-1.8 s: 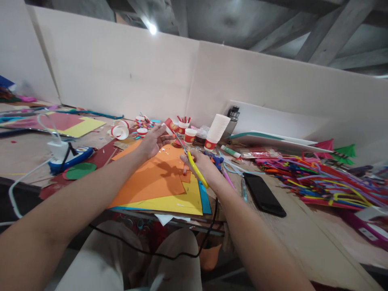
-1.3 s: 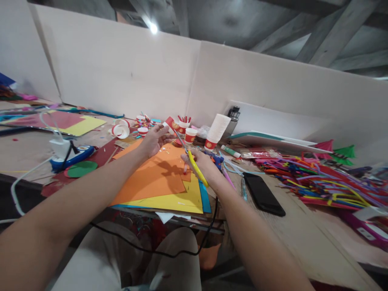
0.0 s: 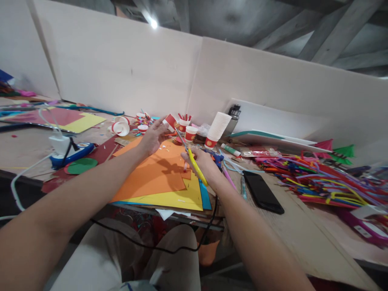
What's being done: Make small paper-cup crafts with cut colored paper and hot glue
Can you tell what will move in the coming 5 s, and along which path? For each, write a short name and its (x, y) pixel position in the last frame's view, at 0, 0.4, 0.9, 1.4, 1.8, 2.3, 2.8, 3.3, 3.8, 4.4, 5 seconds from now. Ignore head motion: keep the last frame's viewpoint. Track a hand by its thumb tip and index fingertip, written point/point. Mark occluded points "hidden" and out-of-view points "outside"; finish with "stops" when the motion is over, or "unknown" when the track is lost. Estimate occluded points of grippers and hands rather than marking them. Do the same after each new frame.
left hand: (170, 124)/(169, 115) (171, 124)/(170, 117) (171, 124)/(171, 119) (171, 124)/(169, 122) (171, 122)/(168, 123) (171, 123)/(168, 124) (171, 124)/(170, 124) (171, 124)/(170, 125) (171, 125)/(171, 125) (171, 125)/(171, 125) (170, 124)/(168, 128)

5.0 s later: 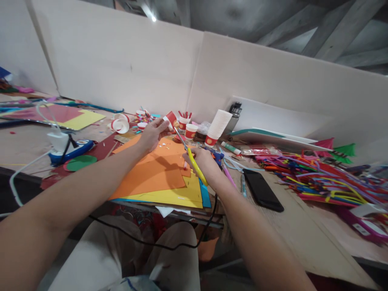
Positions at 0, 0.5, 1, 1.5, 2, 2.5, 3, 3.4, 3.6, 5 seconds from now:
small red and white paper cup: (170, 120) (169, 119) (168, 120) (169, 121) (168, 120) (169, 121) (171, 123) (172, 124) (173, 124) (177, 128)
left hand: (170, 121)/(168, 125) (171, 121)/(169, 121) (168, 118)/(167, 122) (168, 119)/(167, 125) (167, 118)/(165, 123) (168, 118)/(167, 126) (168, 118)/(169, 125) (169, 119)/(168, 124) (170, 120)/(170, 125) (175, 122)/(177, 127)

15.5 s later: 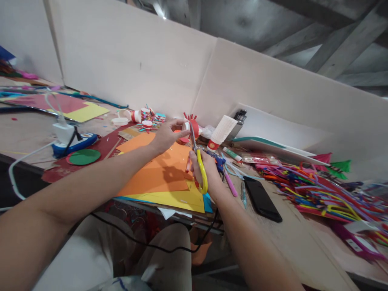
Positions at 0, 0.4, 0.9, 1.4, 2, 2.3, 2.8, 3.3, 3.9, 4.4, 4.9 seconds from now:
small red and white paper cup: (190, 129) (190, 129) (189, 130) (189, 132) (188, 133) (188, 132) (189, 132) (189, 134) (188, 135) (188, 136) (183, 137)
left hand: (191, 132)/(190, 124) (190, 133)/(189, 123) (189, 134)/(186, 124) (188, 138)/(186, 127) (188, 138)/(185, 127) (187, 138)/(185, 128) (188, 138)/(186, 128) (188, 138)/(187, 128) (189, 140)/(187, 129) (187, 140)/(187, 130) (183, 129)/(183, 131)

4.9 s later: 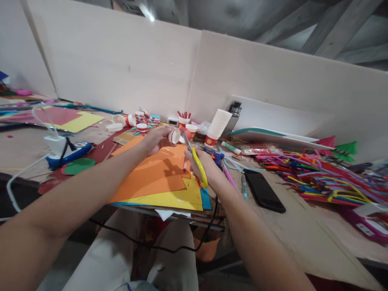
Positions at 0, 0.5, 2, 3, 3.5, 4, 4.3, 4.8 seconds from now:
yellow-handled scissors: (194, 153) (194, 153) (197, 155) (200, 162) (197, 161) (196, 152) (194, 152) (193, 153)
left hand: (175, 128)/(175, 130) (180, 136)/(179, 128) (176, 134)/(172, 131) (175, 135)/(173, 137) (176, 135)/(173, 137) (181, 139)/(180, 127) stops
right hand: (182, 152)/(188, 160) (183, 151)/(188, 160) (184, 148)/(189, 163) (188, 163)/(198, 173) (185, 162)/(193, 170) (185, 149)/(190, 159) (182, 149)/(187, 158) (182, 150)/(187, 160)

